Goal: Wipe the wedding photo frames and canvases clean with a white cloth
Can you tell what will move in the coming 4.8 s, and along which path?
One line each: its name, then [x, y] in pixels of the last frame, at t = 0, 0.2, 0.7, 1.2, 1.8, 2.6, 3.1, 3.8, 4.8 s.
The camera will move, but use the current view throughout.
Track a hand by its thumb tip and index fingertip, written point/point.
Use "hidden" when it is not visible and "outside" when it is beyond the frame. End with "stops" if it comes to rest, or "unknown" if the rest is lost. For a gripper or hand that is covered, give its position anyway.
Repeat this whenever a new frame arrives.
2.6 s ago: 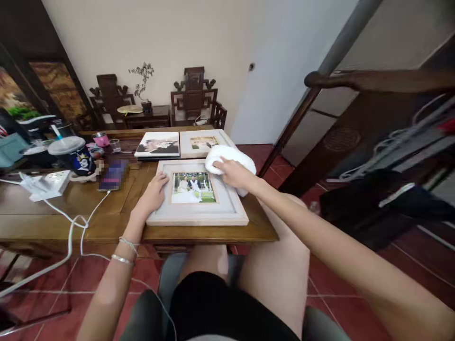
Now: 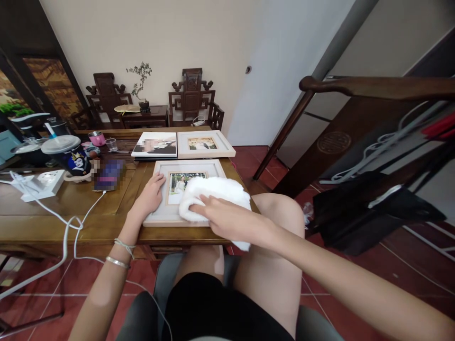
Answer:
white fluffy cloth: [215, 200] [212, 174] [215, 193] [207, 168] [204, 205] [198, 190] [189, 169] [187, 205] [180, 208]
left hand: [159, 190]/[169, 179] [159, 190]/[169, 179] [159, 190]/[169, 179] [159, 190]/[167, 179] [159, 189]/[167, 178] [160, 189]/[169, 177] [165, 178]/[168, 169] [164, 180]/[168, 176] [160, 177]/[166, 176]
right hand: [217, 216]/[193, 214] [207, 189]/[191, 180] [213, 207]/[195, 209] [200, 184]/[183, 175] [205, 220]/[186, 226] [197, 206]/[177, 207] [183, 185]/[167, 180] [182, 222]/[169, 229] [158, 233]/[153, 228]

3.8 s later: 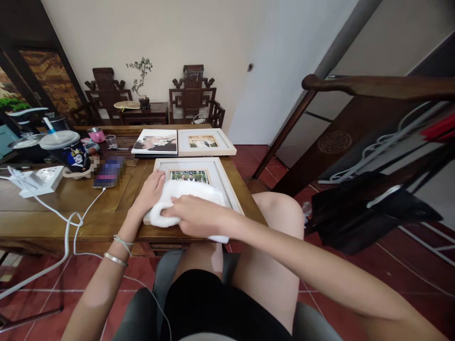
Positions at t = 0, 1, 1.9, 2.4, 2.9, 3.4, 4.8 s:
white fluffy cloth: [187, 203] [181, 206] [213, 202] [253, 200] [195, 148] [204, 156] [247, 196]
right hand: [182, 219]/[169, 226] [158, 230]/[153, 225] [207, 227]/[187, 224] [257, 226]/[234, 223] [195, 163]/[178, 160] [193, 173]/[191, 165] [251, 210]/[242, 223]

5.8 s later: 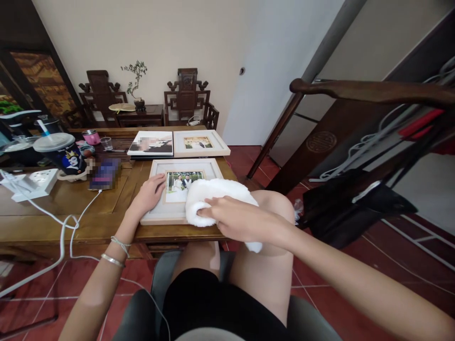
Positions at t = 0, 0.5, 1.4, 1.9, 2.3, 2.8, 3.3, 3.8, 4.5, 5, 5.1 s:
white fluffy cloth: [219, 203] [207, 167] [200, 171] [191, 187] [190, 171] [190, 180] [183, 190] [176, 166] [217, 157] [243, 200] [241, 199]
left hand: [165, 183]/[168, 178] [166, 184]/[169, 178] [164, 185]/[168, 176] [162, 185]/[169, 177] [162, 181]/[167, 172] [163, 179]/[166, 169] [160, 176]/[163, 167] [165, 179]/[164, 166] [157, 188]/[165, 175] stops
right hand: [222, 218]/[203, 221] [189, 189]/[185, 179] [186, 192]/[180, 183] [194, 201]/[172, 203] [174, 193]/[168, 184] [186, 191]/[170, 190] [177, 206]/[167, 212] [167, 187]/[158, 181] [201, 175]/[198, 167] [248, 213]/[230, 222] [247, 210]/[227, 217]

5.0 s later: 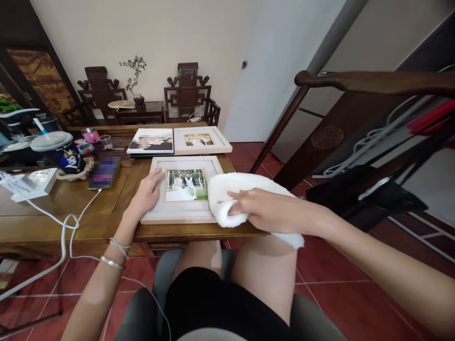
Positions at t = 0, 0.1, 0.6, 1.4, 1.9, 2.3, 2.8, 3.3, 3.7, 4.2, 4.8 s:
white fluffy cloth: [246, 199] [244, 198] [231, 170] [206, 198] [213, 205] [183, 184] [183, 170] [225, 185] [210, 160] [216, 201] [209, 172]
left hand: [155, 187]/[166, 174] [155, 188]/[167, 174] [156, 186]/[167, 175] [156, 185]/[167, 174] [160, 181]/[167, 174] [157, 172]/[161, 167] [162, 176]/[164, 168] [166, 185]/[166, 177] stops
right hand: [252, 212]/[233, 221] [250, 209]/[229, 217] [220, 185]/[215, 185] [213, 217]/[191, 222] [223, 228]/[194, 232] [173, 200]/[161, 201] [168, 196]/[163, 188] [242, 191]/[222, 199] [200, 178]/[195, 172] [227, 219]/[203, 219] [198, 192]/[192, 185]

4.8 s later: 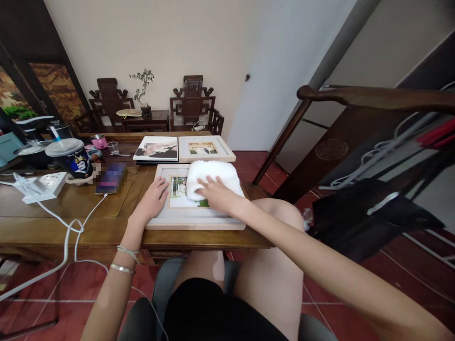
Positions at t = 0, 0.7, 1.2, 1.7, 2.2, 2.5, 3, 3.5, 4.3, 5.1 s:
white fluffy cloth: [213, 181] [206, 170] [215, 209] [204, 168] [202, 210] [198, 179] [195, 194] [195, 178] [213, 205] [241, 207]
right hand: [202, 200]/[196, 193] [190, 190]/[187, 179] [216, 224]/[200, 229] [187, 187]/[185, 177] [204, 227]/[184, 229] [196, 196]/[179, 192] [199, 208]/[178, 209] [199, 194]/[177, 190] [212, 218]/[196, 225] [243, 222]/[226, 233]

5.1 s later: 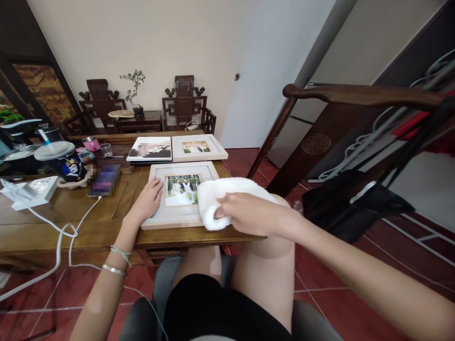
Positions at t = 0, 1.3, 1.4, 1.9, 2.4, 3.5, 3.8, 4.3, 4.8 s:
white fluffy cloth: [233, 202] [215, 164] [214, 162] [247, 210] [208, 176] [207, 166] [215, 200] [202, 167] [203, 206]

